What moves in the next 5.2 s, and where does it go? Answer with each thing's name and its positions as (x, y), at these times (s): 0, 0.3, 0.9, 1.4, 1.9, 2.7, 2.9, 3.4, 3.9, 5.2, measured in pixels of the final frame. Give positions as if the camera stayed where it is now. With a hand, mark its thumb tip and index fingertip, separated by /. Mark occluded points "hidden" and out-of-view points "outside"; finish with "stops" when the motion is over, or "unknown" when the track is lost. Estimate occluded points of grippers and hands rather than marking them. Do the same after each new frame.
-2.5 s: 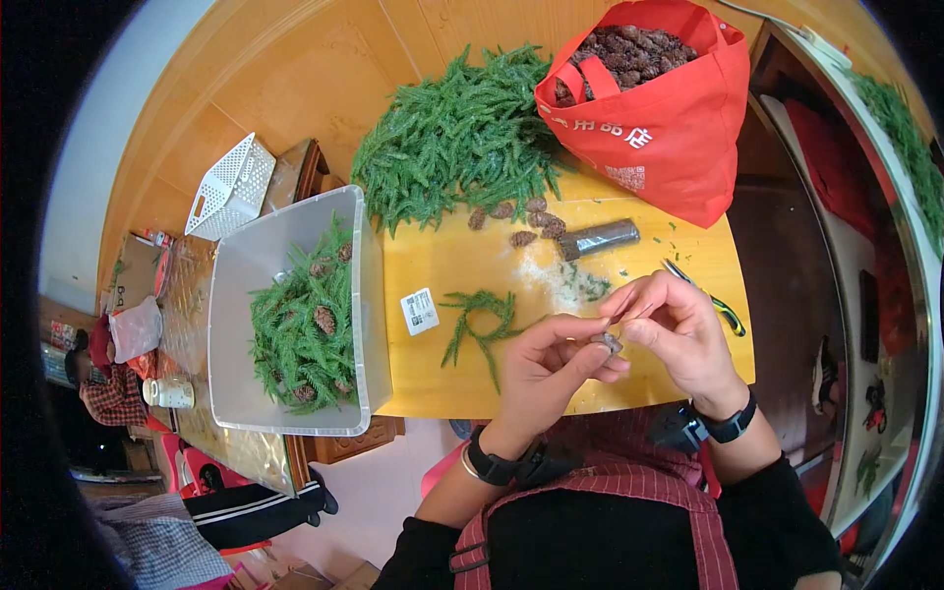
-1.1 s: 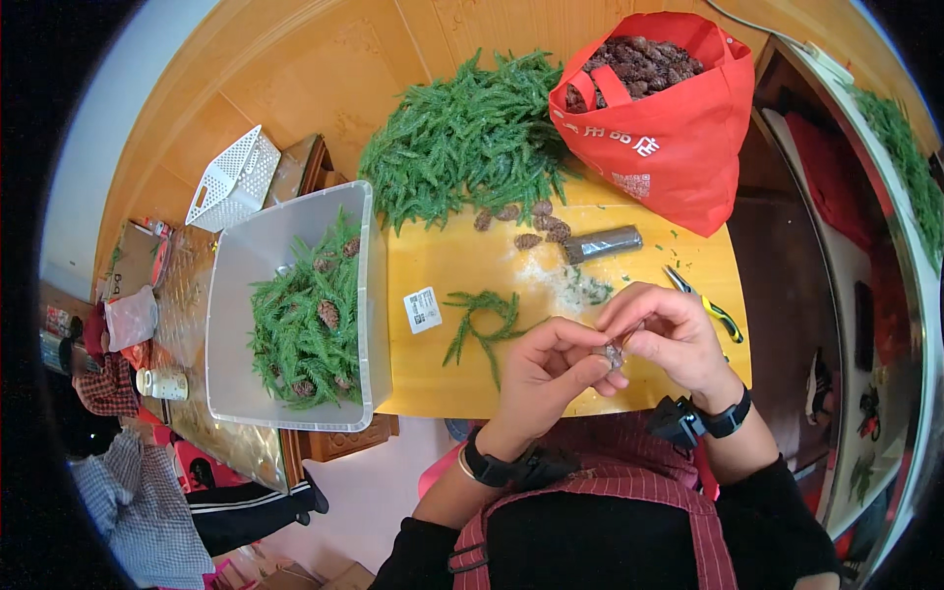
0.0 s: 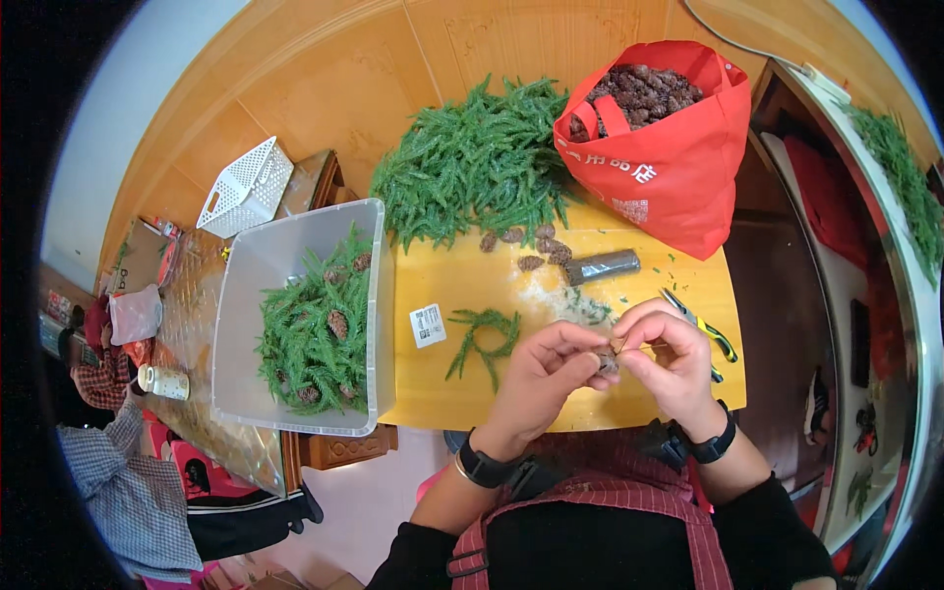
small brown pine cone: (605, 361) (611, 355) (568, 335) (561, 329) (571, 343) (562, 327) (574, 324) (577, 317) (574, 319) (619, 349)
yellow and black needle-nose pliers: (695, 323) (695, 323) (691, 330) (698, 332) (656, 347) (653, 347) (660, 342) (663, 339) (663, 340) (687, 320)
left hand: (592, 356)/(602, 338) (599, 351)/(603, 338) (547, 325)/(559, 320) (539, 320)/(554, 311) (552, 334)/(562, 324) (568, 333)/(564, 316) (561, 329)/(566, 307) (565, 324)/(568, 301) (578, 334)/(569, 312) (576, 347)/(561, 330)
right hand: (618, 357)/(625, 349) (620, 351)/(630, 342) (696, 362)/(706, 327) (699, 376)/(701, 373) (672, 382)/(676, 369) (666, 368)/(687, 373) (671, 362)/(692, 368) (672, 363)/(692, 367) (674, 368)/(695, 370) (631, 344)/(611, 332)

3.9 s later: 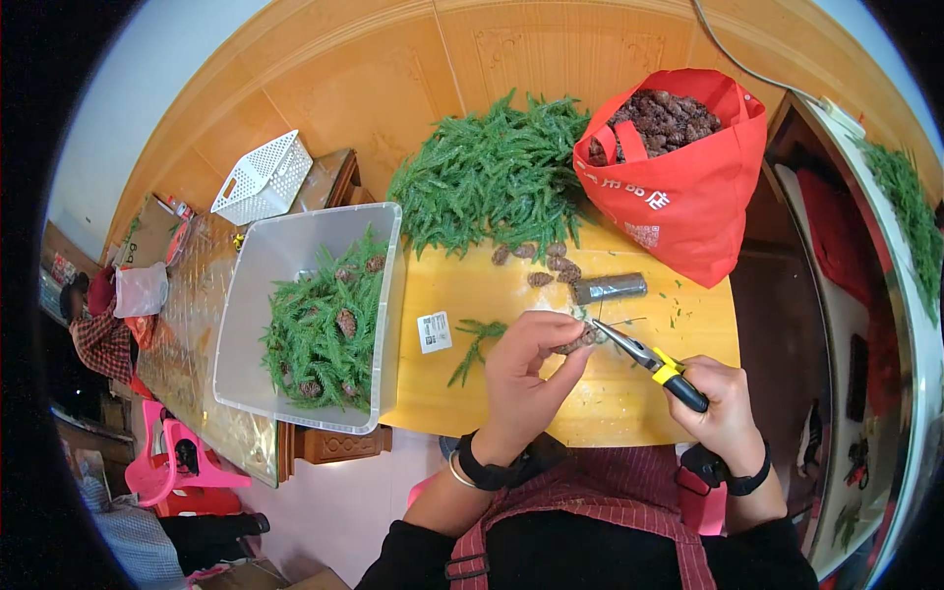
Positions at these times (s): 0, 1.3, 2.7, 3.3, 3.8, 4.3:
small brown pine cone: (578, 339) (619, 371) (620, 384) (638, 370) (647, 402) (610, 378)
small green pine sprig wreath: (478, 342) (478, 342) (585, 371) (592, 362) (581, 345) (585, 356)
yellow and black needle-nose pliers: (662, 366) (688, 347) stops
left hand: (582, 354)/(575, 333) (578, 366)/(565, 348) (575, 370)/(576, 350) (576, 359)/(571, 337) (559, 350)/(549, 330) (569, 362)/(558, 342)
right hand: (671, 393)/(692, 397) (631, 367)/(613, 354) (616, 393)/(613, 376) (626, 379)/(620, 362) (651, 399)/(645, 374) (607, 391)/(617, 365)

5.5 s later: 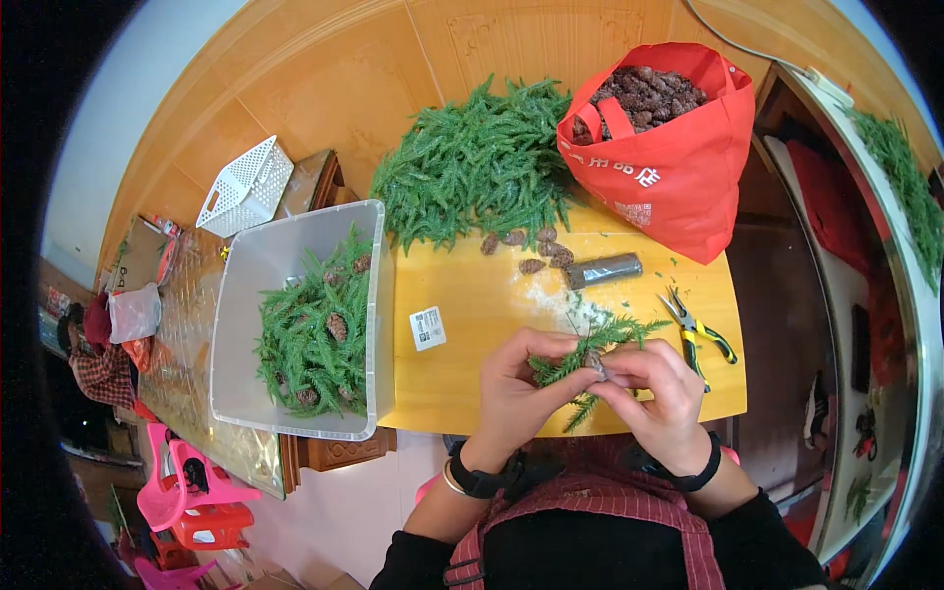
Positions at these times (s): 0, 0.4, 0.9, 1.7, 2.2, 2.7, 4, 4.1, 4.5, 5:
small brown pine cone: (594, 364) (592, 378) (607, 407) hidden hidden (596, 403) hidden hidden (572, 442) hidden
small green pine sprig wreath: (587, 355) (590, 371) (598, 397) (599, 410) (593, 380) (594, 400) (572, 477) (572, 477) (578, 440) (580, 377)
yellow and black needle-nose pliers: (692, 326) (692, 326) hidden hidden (686, 332) (691, 338) (655, 405) (653, 405) (660, 388) (664, 353)
left hand: (589, 376)/(566, 348) (588, 390)/(569, 366) (590, 416)/(588, 397) (594, 422)/(598, 404) (582, 400)/(574, 381) (583, 413)/(558, 383) (545, 468)/(569, 435) (542, 469)/(566, 435) (552, 451)/(547, 406) (558, 390)/(552, 366)
right hand: (597, 387)/(612, 361) (644, 382)/(663, 343) (620, 407)/(604, 368) (613, 405)/(625, 387) (672, 365)/(678, 318) (709, 366)/(713, 352) (679, 410)/(691, 401) (677, 411)/(689, 401) (685, 395)/(710, 388) (696, 368)/(717, 361)

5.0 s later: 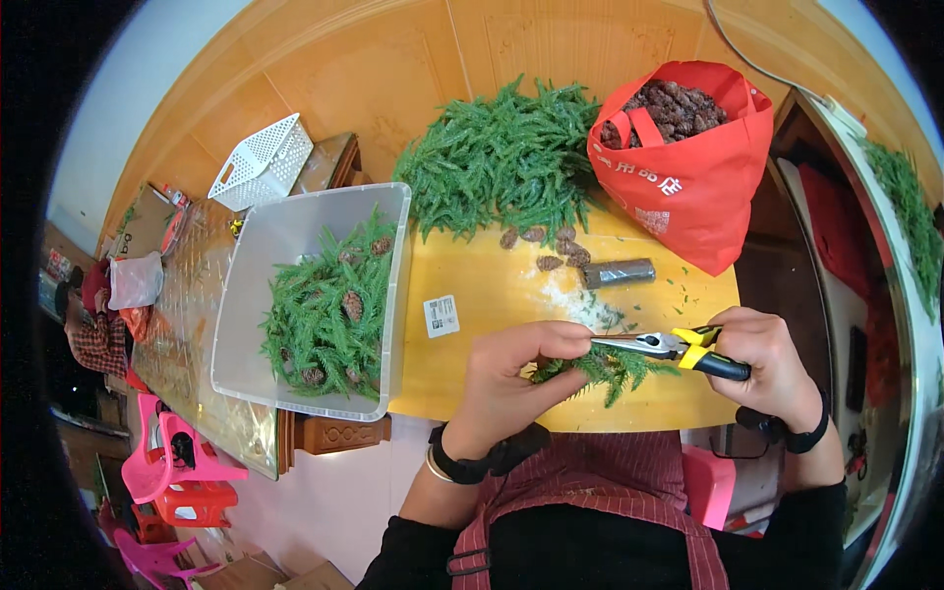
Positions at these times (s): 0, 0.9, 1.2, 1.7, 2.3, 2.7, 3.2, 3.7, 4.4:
small brown pine cone: hidden hidden hidden (589, 392) (588, 392) hidden hidden hidden (575, 379)
small green pine sprig wreath: (602, 367) (593, 346) (595, 336) (603, 391) (599, 387) (595, 368) (587, 333) (581, 348) (589, 367)
left hand: (578, 379)/(577, 354) (588, 373)/(586, 345) (580, 350)/(585, 334) (586, 377)/(580, 344) (591, 374)/(591, 341) (595, 372)/(597, 339) (583, 346)/(583, 333) (579, 354)/(577, 332) (585, 365)/(586, 336)
right hand: (708, 367)/(728, 361) (716, 365)/(736, 361) (710, 385)/(734, 375) (708, 383)/(718, 363) (696, 379)/(721, 368) (712, 368)/(738, 364) (706, 368)/(731, 365) (702, 391)/(717, 371) (691, 387)/(704, 375)

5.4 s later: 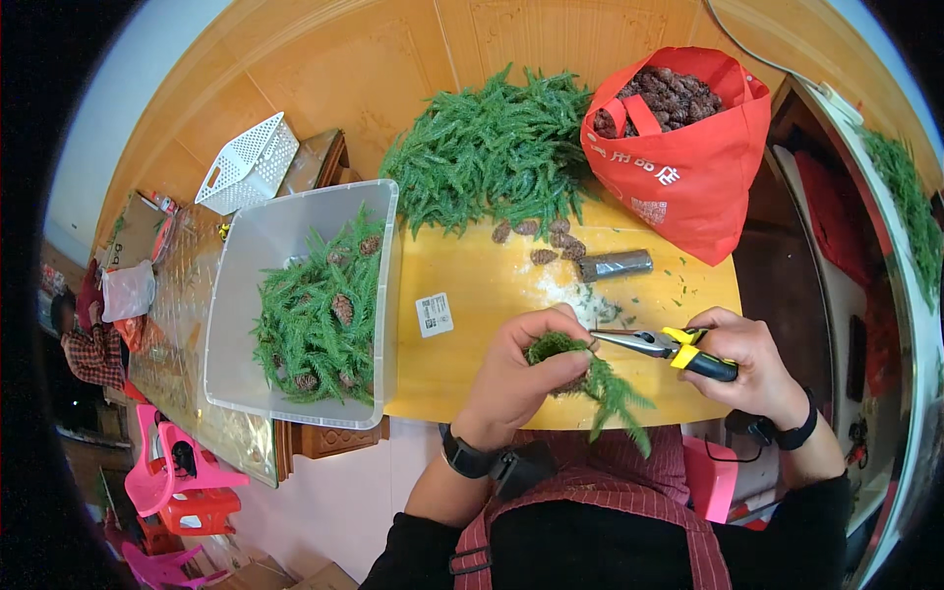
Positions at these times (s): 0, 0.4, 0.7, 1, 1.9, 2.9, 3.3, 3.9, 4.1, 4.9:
small green pine sprig wreath: (586, 375) (577, 355) (578, 393) (583, 365) (579, 394) (579, 395) (579, 359) (574, 392) (572, 391) (577, 362)
yellow and black needle-nose pliers: (676, 347) (671, 346) (663, 349) (669, 343) (664, 357) (662, 360) (665, 356) (658, 358) (661, 360) (669, 355)
left hand: (580, 364)/(580, 339) (574, 348)/(569, 327) (573, 356)/(587, 338) (580, 351)/(582, 321) (580, 357)/(592, 331) (577, 365)/(593, 338) (578, 343)/(584, 335) (582, 352)/(588, 336) stops
right hand: (685, 377)/(704, 371) (684, 390)/(702, 379) (680, 393)/(682, 374) (682, 379)/(695, 370) (676, 395)/(689, 382) (666, 391)/(675, 378) (674, 392)/(687, 384) (665, 396)/(674, 380) (666, 398)/(669, 378) (681, 393)/(709, 389)

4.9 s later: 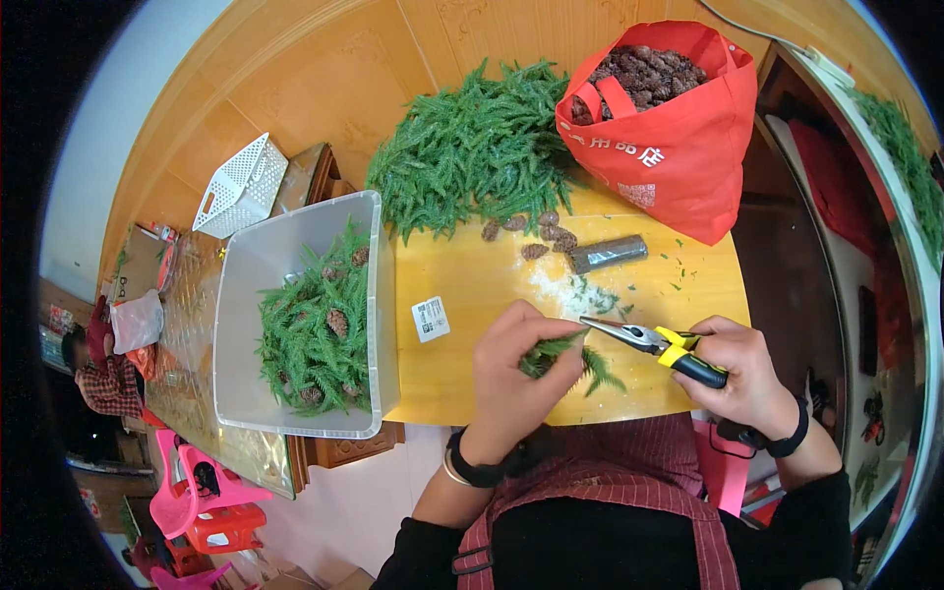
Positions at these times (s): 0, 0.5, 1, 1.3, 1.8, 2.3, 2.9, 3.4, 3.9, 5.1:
small green pine sprig wreath: (566, 360) (576, 369) (580, 370) (581, 370) (580, 366) (574, 362) (583, 364) (578, 360) (578, 373) (584, 375)
yellow and black needle-nose pliers: (665, 345) (657, 343) (635, 346) (635, 345) (632, 341) (661, 336) (664, 356) (672, 369) (678, 388) (686, 347)
left hand: (575, 345)/(573, 340) (580, 339)/(583, 334) (584, 341)/(584, 339) (588, 341)/(585, 339) (587, 340)/(582, 338) (567, 329)/(572, 322) (577, 359)/(580, 334) (573, 361)/(576, 337) (585, 372)/(579, 360) (586, 379)/(587, 356)
right hand: (680, 384)/(709, 378) (661, 393)/(655, 379) (648, 394)/(634, 383) (645, 390)/(637, 385) (640, 381)/(653, 383) (674, 379)/(671, 372) (673, 399)/(691, 393) (683, 409)/(700, 399) (717, 388)/(728, 412) (692, 381)/(717, 354)

